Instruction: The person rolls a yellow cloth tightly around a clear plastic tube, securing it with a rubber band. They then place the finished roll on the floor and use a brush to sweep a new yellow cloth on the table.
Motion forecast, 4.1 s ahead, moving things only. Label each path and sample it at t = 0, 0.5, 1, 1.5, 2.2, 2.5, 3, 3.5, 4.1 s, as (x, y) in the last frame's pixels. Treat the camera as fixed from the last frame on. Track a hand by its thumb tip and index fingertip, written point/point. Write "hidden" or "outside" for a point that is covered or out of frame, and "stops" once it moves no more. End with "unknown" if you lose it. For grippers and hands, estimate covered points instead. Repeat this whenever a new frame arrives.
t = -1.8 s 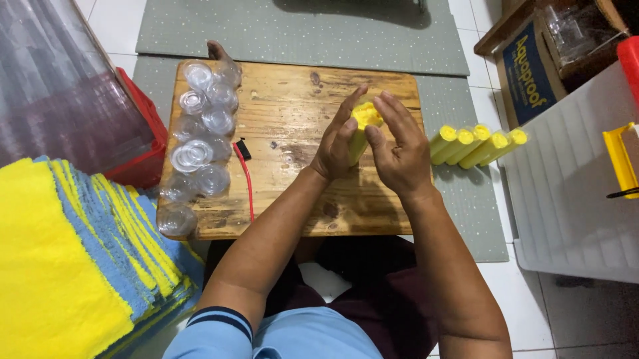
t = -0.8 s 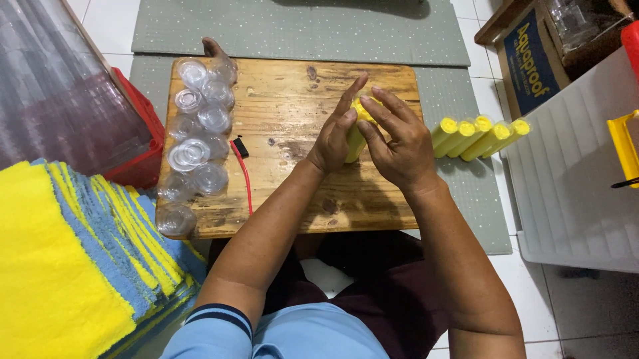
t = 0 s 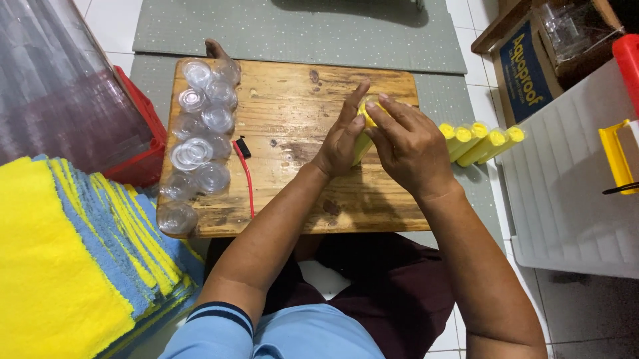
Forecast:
clear tube with rolled yellow cloth: (364, 130) (364, 131) (364, 128) (377, 126) (538, 174) (516, 165) (511, 157) (515, 154) (509, 152)
left hand: (358, 117)/(366, 83) (356, 122)/(366, 88) (358, 117)/(367, 92) (373, 120)/(378, 92) (543, 174)/(539, 155) (507, 184)/(511, 170) (508, 179)/(514, 160) (509, 181)/(516, 157) (507, 196)/(510, 180)
right hand: (367, 127)/(364, 106) (368, 131)/(364, 108) (357, 135)/(362, 107) (365, 140)/(378, 110) (534, 175)/(563, 154) (508, 169)/(529, 155) (514, 166)/(523, 151) (519, 162)/(528, 148) (507, 169)/(540, 154)

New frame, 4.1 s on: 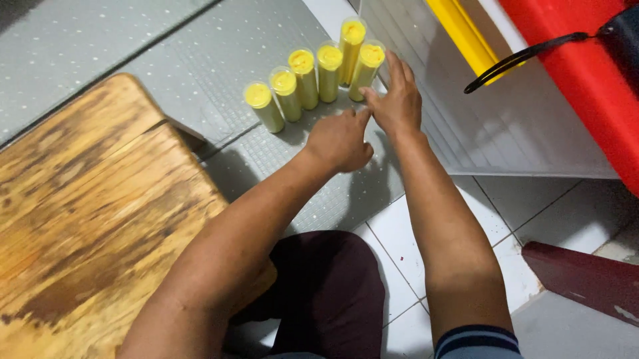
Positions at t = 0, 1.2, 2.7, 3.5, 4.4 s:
yellow square cloth: hidden outside outside (112, 225) (28, 274)
left hand: (368, 144)/(365, 115) outside outside outside outside
right hand: (364, 92)/(389, 50) outside (249, 339)/(251, 310) (75, 76)/(104, 92) outside

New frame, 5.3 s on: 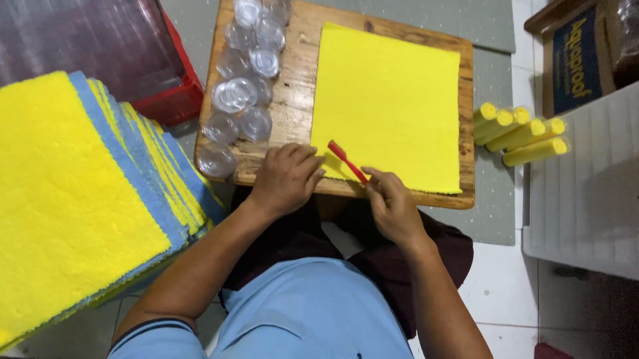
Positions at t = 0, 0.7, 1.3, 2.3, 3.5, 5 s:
red brush with black bristles: (350, 166) (383, 181) (366, 175) (398, 155) (343, 168) (413, 158)
right hand: (369, 186)/(362, 170) (393, 210)/(385, 189) (380, 209)/(374, 188) (401, 178)/(402, 174) (354, 197)/(343, 176) (416, 193)/(411, 178)

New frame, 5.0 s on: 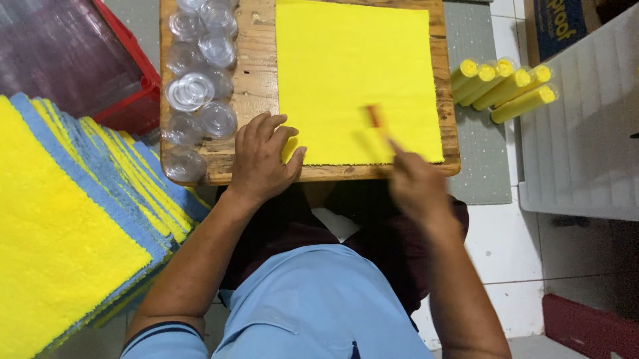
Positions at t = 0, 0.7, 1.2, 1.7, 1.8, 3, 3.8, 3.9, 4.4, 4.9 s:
red brush with black bristles: (383, 132) (453, 131) (370, 128) (340, 118) (315, 121) (413, 114) (381, 106) (422, 109) (324, 93) (445, 106)
left hand: (301, 152)/(294, 136) (303, 152)/(291, 132) (304, 143)/(292, 124) (305, 136)/(296, 115) (306, 135)/(295, 116) (309, 123)/(298, 107) (308, 112)/(297, 100) (308, 112)/(298, 100) (304, 100)/(297, 87) (306, 101)/(298, 89)
right hand: (397, 166)/(390, 151) (454, 159)/(450, 139) (387, 163)/(375, 135) (364, 155)/(353, 130) (339, 149)/(319, 126) (422, 142)/(411, 131) (397, 135)/(382, 114) (431, 139)/(417, 117) (350, 123)/(333, 100) (452, 134)/(443, 112)

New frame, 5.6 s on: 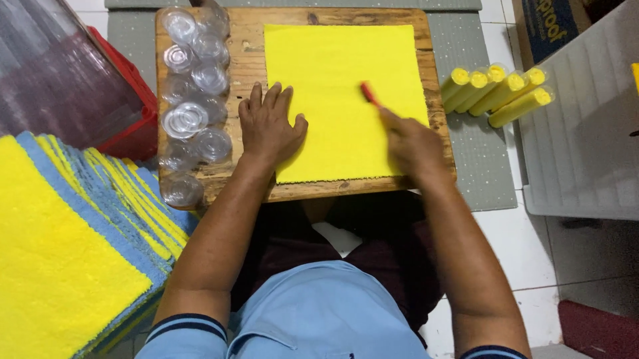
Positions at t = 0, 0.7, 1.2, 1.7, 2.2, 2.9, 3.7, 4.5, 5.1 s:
red brush with black bristles: (376, 103) (326, 96) (408, 75) (378, 84) (329, 74) (396, 59) (420, 49) (347, 51) (376, 62)
left hand: (299, 118)/(289, 91) (303, 107)/(295, 89) (304, 107)/(294, 86) (305, 109)/(296, 85) (306, 110)/(300, 75) (304, 108)/(299, 74) (311, 100)/(298, 71) (303, 99)/(296, 65) (303, 98)/(295, 64)
right hand: (391, 129)/(380, 115) (348, 121)/(332, 103) (418, 110)/(410, 84) (396, 110)/(378, 91) (352, 104)/(337, 82) (407, 98)/(396, 71) (423, 83)/(418, 61) (356, 74)/(357, 80) (376, 100)/(380, 111)

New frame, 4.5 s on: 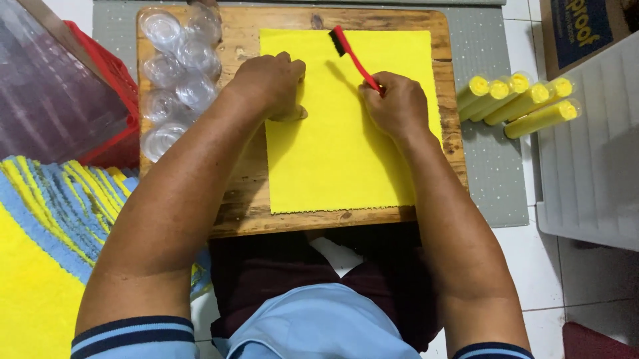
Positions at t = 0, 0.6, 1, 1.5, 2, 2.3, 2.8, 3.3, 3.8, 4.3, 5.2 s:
red brush with black bristles: (355, 62) (389, 82) (432, 164) (324, 81) (454, 56) (307, 66) (419, 45) (411, 46) (371, 68) (299, 186) (302, 129)
left hand: (304, 117)/(297, 76) (304, 115)/(297, 75) (305, 115)/(297, 75) (304, 116)/(299, 79) (305, 114)/(297, 77) (301, 114)/(299, 72) (305, 118)/(296, 63) (303, 120)/(295, 56) (325, 147)/(317, 125) (331, 258)/(314, 212) (322, 240)/(315, 206)
right hand: (364, 89)/(365, 95) (386, 125)/(390, 137) (399, 219)/(397, 212) (344, 116)/(331, 89) (445, 90)/(440, 70) (335, 99)/(319, 74) (423, 80)/(420, 57) (424, 73)/(411, 53) (387, 97)/(385, 80) (337, 186)/(311, 178) (332, 126)/(318, 121)

